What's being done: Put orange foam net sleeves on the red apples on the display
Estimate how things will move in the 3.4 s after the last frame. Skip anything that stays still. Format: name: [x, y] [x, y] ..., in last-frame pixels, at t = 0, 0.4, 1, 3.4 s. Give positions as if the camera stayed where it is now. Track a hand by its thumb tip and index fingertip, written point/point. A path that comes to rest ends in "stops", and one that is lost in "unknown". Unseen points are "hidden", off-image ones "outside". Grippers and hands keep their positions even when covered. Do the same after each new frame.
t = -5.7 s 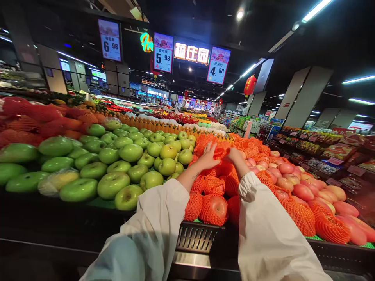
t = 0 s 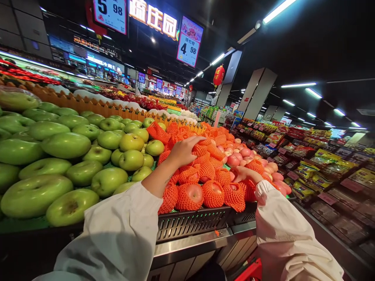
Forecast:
red apple: [234, 173] [235, 169] [220, 136] [183, 139]
left hand: [194, 153]/[206, 139] [194, 153]/[205, 139] [194, 142]/[190, 126] [175, 132]/[179, 131]

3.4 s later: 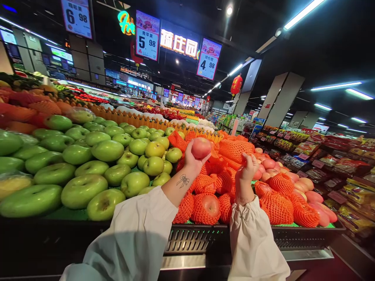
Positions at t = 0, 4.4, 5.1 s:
red apple: [201, 148] [201, 155] [208, 167]
orange foam net sleeve: [236, 151] [223, 154] [213, 161]
left hand: [193, 141]/[197, 140] [210, 141]/[206, 150] [211, 140]/[205, 148]
right hand: [244, 152]/[247, 160] [222, 157]/[219, 150] [213, 173]/[214, 154]

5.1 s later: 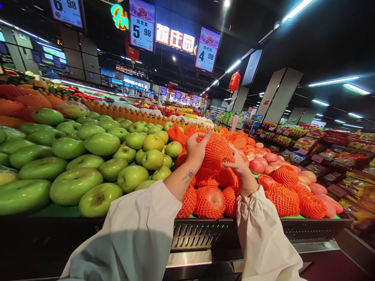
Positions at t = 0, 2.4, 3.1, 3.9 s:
red apple: [214, 152] [221, 147] [218, 144] [226, 144]
orange foam net sleeve: [217, 151] [223, 148] [219, 146] [226, 144]
left hand: [214, 129]/[207, 139] [226, 162]/[218, 135] [224, 157]/[210, 129] [221, 159]/[218, 131]

